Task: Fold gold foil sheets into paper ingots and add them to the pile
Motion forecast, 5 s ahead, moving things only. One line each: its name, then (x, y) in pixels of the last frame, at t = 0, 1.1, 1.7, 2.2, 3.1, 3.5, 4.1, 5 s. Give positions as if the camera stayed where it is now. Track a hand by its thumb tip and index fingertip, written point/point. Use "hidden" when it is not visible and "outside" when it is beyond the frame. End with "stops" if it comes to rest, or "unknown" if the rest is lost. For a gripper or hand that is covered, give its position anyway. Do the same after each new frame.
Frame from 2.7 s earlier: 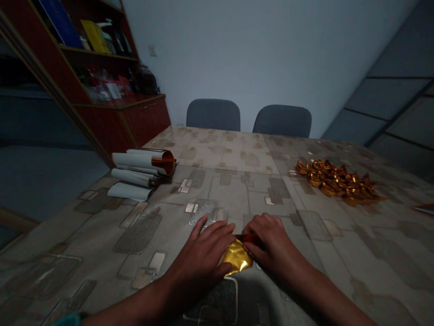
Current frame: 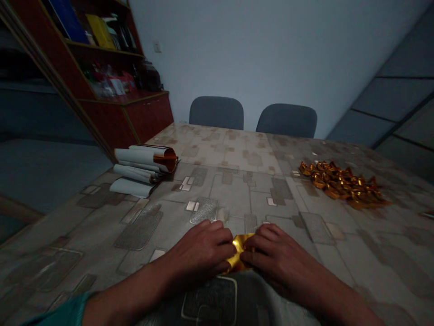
left hand: (233, 259)/(228, 257) (231, 260)/(231, 273) (227, 268)/(243, 263) (226, 269)/(243, 265) (224, 268)/(245, 261) (225, 265)/(243, 257) (226, 267)/(245, 258) (227, 255)/(234, 258)
right hand: (250, 263)/(246, 266) (256, 250)/(254, 253) (255, 250)/(254, 250) (250, 244)/(254, 249) (245, 242)/(251, 244) (249, 241)/(251, 245) (245, 238)/(250, 242) (251, 246)/(253, 251)

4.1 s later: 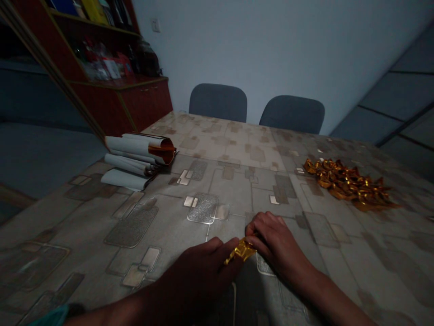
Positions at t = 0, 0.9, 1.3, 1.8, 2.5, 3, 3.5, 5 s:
gold foil sheet: (243, 250) (245, 249) (239, 244) (243, 246) (244, 246) (240, 244) (235, 243) (239, 254)
left hand: (225, 266)/(245, 258) (227, 255)/(234, 258) (224, 263)/(240, 253) (222, 265)/(242, 249) (220, 266)/(242, 249) (221, 269)/(243, 252) unknown
right hand: (245, 237)/(250, 241) (252, 245)/(254, 251) (250, 259)/(240, 250) (250, 243)/(247, 245) (253, 240)/(253, 244) (247, 240)/(251, 246) (244, 248)/(245, 248) (242, 255)/(246, 266)

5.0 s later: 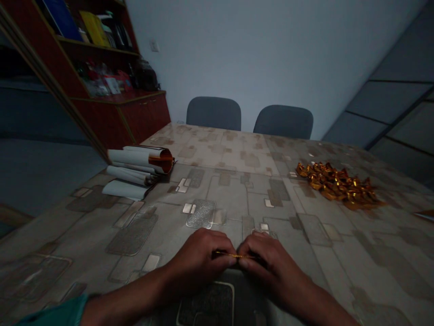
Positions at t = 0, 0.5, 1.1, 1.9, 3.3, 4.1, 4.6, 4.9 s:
gold foil sheet: (236, 256) (239, 260) (245, 244) (232, 238) (230, 241) (230, 241) (233, 240) (234, 237)
left hand: (237, 260)/(236, 269) (238, 256)/(230, 263) (241, 249)/(237, 257) (232, 231)/(225, 237) (242, 250)/(240, 249) (242, 253)/(235, 246) stops
right hand: (239, 257)/(244, 268) (257, 235)/(244, 225) (248, 239)/(245, 246) (246, 257)/(234, 252) (247, 253)/(243, 262) (246, 259)/(242, 268) (245, 249)/(249, 262) (245, 250)/(249, 261)

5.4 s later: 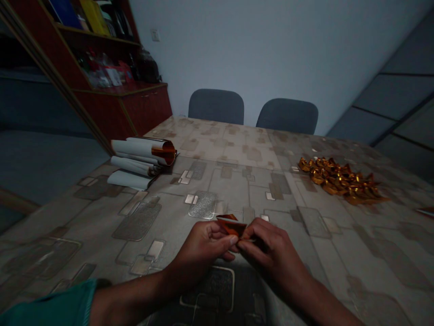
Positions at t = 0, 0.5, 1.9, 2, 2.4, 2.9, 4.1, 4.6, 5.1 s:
gold foil sheet: (234, 228) (233, 231) (233, 232) (233, 232) (227, 217) (236, 234) (234, 226) (234, 226) (238, 224)
left hand: (242, 238)/(242, 237) (245, 239)/(242, 237) (244, 240)/(240, 238) (244, 239)/(241, 239) (235, 222)/(236, 222) (240, 238)/(242, 239) (242, 234)/(241, 231) (242, 233)/(241, 234) (242, 227)/(227, 221)
right hand: (240, 241)/(245, 251) (244, 240)/(248, 250) (243, 238)/(247, 247) (243, 236)/(249, 248) (254, 229)/(255, 218) (242, 248)/(245, 256) (244, 236)/(248, 234) (238, 238)/(245, 238) (232, 240)/(242, 238)

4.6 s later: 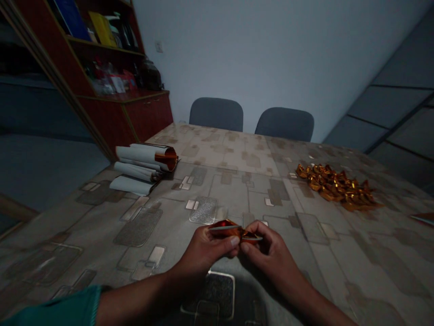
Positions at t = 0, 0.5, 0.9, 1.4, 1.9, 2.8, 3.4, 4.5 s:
gold foil sheet: (235, 232) (238, 229) (240, 226) (230, 216) (240, 237) (242, 236) (241, 238) (238, 234)
left hand: (242, 239)/(241, 240) (242, 233)/(227, 227) (238, 229)/(240, 225) (232, 219)/(228, 222) (240, 236)/(237, 244) (244, 247)/(246, 253) (245, 251)/(250, 254) (244, 242)/(247, 245)
right hand: (239, 243)/(245, 244) (232, 246)/(242, 244) (241, 250)/(241, 239) (262, 230)/(254, 222) (250, 257)/(238, 256) (244, 247)/(251, 258) (247, 242)/(254, 258) (246, 245)/(248, 254)

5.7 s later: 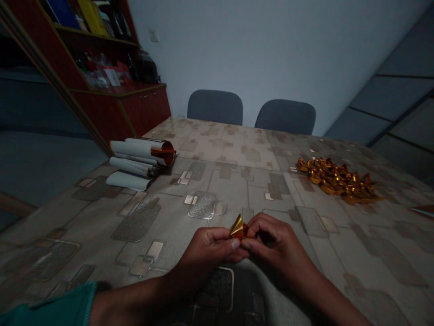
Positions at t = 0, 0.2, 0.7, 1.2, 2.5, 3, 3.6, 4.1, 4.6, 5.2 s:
left hand: (246, 241)/(248, 245) (246, 242)/(249, 247) (242, 235)/(248, 242) (245, 243)/(243, 241) (242, 237)/(234, 240) (242, 236)/(235, 239) (242, 233)/(237, 235) (244, 240)/(239, 239) (242, 238)/(237, 242) (242, 238)/(238, 235)
right hand: (241, 239)/(251, 247) (243, 240)/(251, 244) (248, 243)/(247, 243) (246, 242)/(251, 251) (242, 240)/(247, 247) (248, 241)/(250, 247) (249, 239)/(250, 240) (247, 235)/(251, 248) (241, 243)/(244, 248) (241, 243)/(238, 245)

